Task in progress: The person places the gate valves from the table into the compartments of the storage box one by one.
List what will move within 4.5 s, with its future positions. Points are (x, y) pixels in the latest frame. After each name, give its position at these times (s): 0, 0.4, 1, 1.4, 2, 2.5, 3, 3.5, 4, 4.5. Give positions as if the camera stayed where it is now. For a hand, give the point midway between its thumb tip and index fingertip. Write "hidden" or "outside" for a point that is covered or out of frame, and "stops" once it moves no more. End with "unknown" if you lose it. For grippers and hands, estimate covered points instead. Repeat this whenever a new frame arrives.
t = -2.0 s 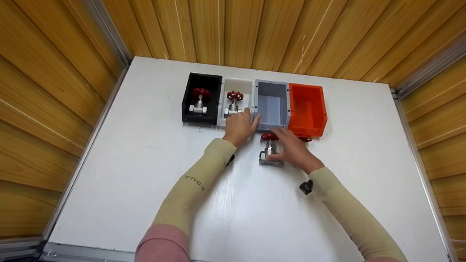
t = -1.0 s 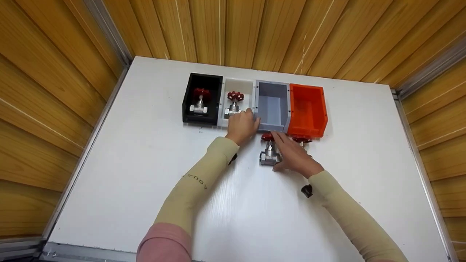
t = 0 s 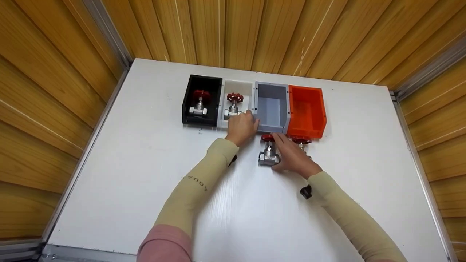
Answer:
steel gate valve with red handwheel: (269, 151) (268, 150) (269, 148) (270, 144) (271, 138) (271, 133) (272, 128) (272, 123) (272, 119) (272, 115)
right hand: (276, 153) (275, 152) (275, 150) (276, 147) (277, 141) (277, 136) (277, 131) (277, 126) (278, 122) (277, 118)

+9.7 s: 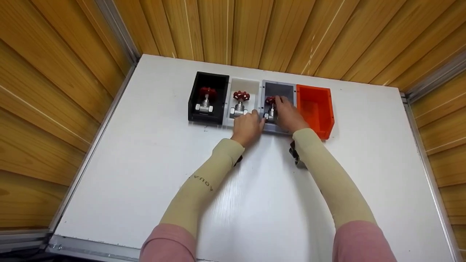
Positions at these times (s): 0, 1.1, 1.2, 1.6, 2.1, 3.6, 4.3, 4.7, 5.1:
steel gate valve with red handwheel: (300, 162) (300, 162) (300, 162) (300, 162) (300, 162) (300, 162) (300, 162) (311, 156) (310, 156)
left hand: (264, 121) (264, 121) (264, 120) (268, 117) (276, 122) (287, 129) (292, 129) (295, 130) (298, 129)
right hand: (280, 109) (280, 110) (281, 111) (289, 115) (301, 123) (309, 152) (314, 155) stops

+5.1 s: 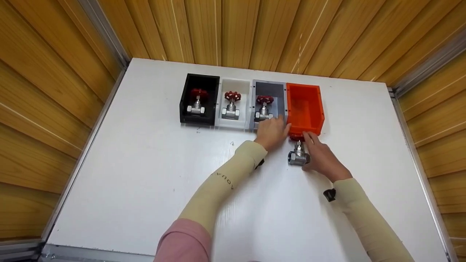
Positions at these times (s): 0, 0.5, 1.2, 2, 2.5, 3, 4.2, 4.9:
steel gate valve with red handwheel: (299, 151) (299, 151) (299, 150) (299, 150) (299, 149) (303, 145) (306, 130) (305, 124)
right hand: (307, 152) (307, 153) (305, 153) (306, 153) (307, 151) (309, 148) (312, 133) (311, 127)

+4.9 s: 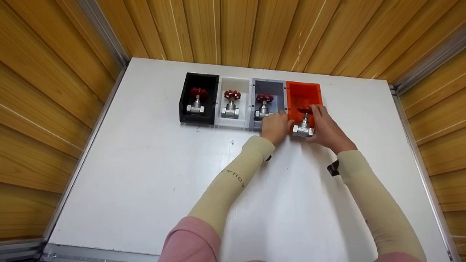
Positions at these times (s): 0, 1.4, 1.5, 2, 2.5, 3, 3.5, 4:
steel gate valve with red handwheel: (305, 122) (306, 110) (306, 110) (301, 108) (299, 108) stops
right hand: (311, 125) (311, 113) (311, 113) (307, 110) stops

